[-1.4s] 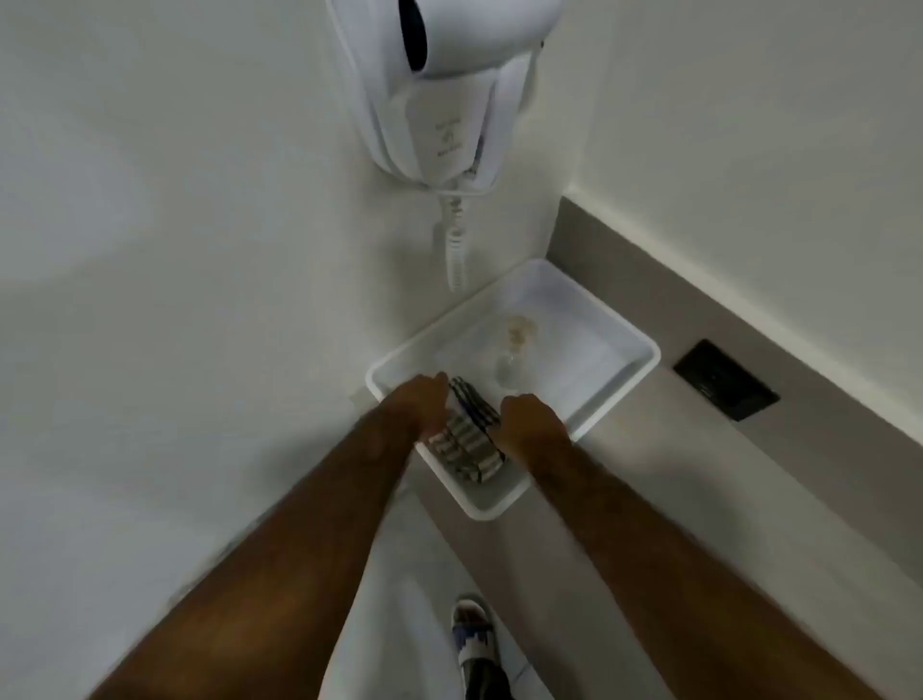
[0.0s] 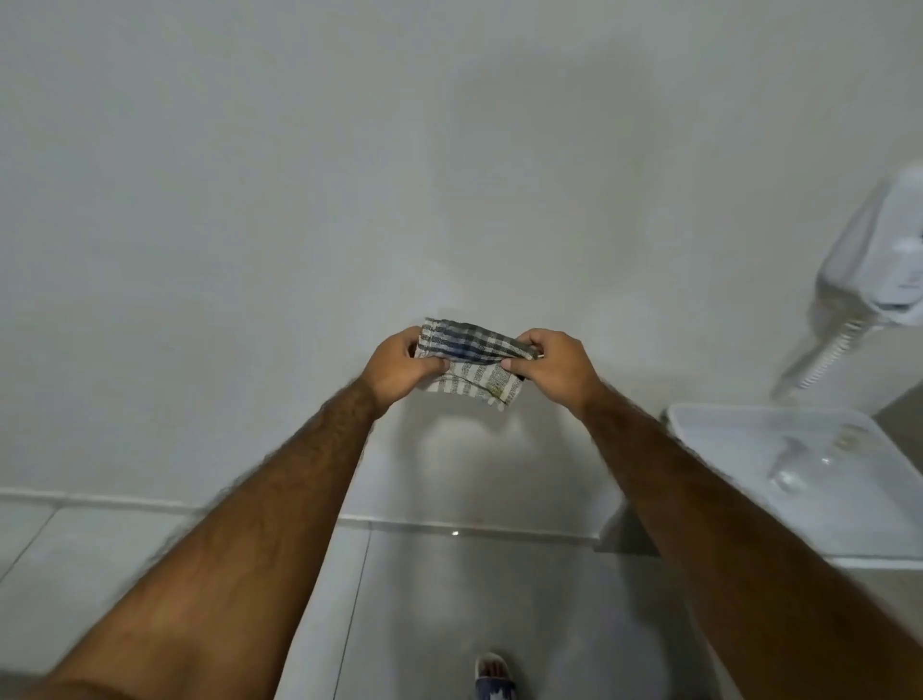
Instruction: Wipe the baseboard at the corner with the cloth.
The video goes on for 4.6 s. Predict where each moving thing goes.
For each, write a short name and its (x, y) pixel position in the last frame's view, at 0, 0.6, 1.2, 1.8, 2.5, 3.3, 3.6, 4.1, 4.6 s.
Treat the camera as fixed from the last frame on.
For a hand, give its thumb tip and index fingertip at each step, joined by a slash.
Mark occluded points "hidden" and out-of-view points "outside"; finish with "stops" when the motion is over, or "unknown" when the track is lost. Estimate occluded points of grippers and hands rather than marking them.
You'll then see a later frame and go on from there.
striped checkered cloth: (470, 359) (386, 480) (386, 556) (409, 532) (389, 532) (401, 534) (461, 538) (380, 528) (384, 531)
left hand: (444, 368)/(446, 346) (373, 482)/(372, 476) (388, 560)/(379, 556) (408, 537)/(407, 529) (388, 533)/(386, 529) (402, 530)/(400, 530) (462, 536)/(462, 536) (383, 528)/(382, 524) (385, 530)/(383, 527)
right hand: (505, 367)/(511, 358) (410, 483)/(412, 477) (413, 496)/(402, 490) (422, 498)/(407, 490) stops

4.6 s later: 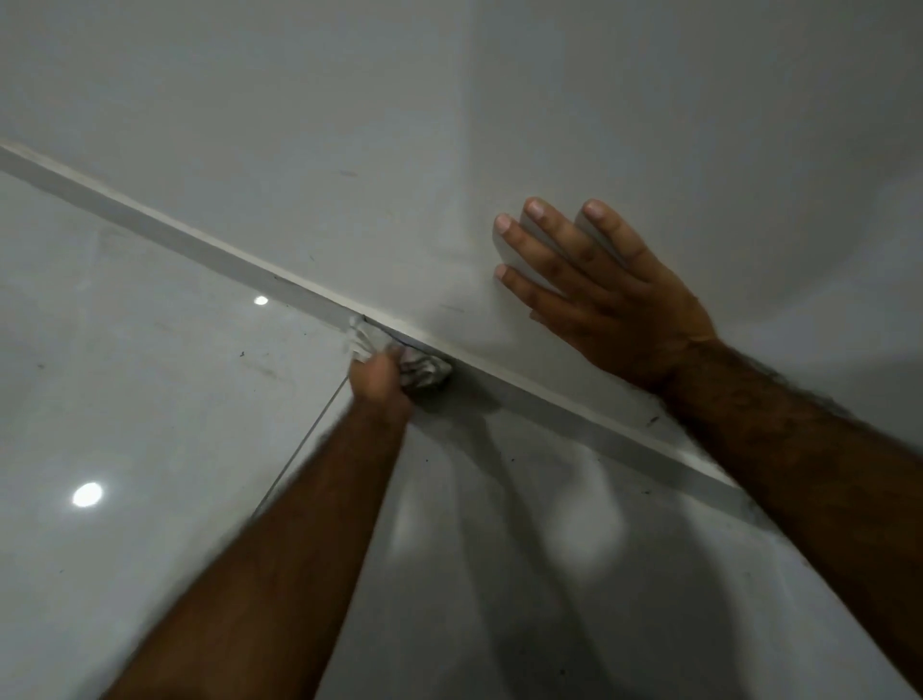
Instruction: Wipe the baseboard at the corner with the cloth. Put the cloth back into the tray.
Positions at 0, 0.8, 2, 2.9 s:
striped checkered cloth: (399, 354) (470, 402) hidden hidden
left hand: (402, 354)/(399, 345) (435, 371)/(452, 373) unknown
right hand: (549, 279)/(519, 237) (529, 312)/(512, 267) unknown

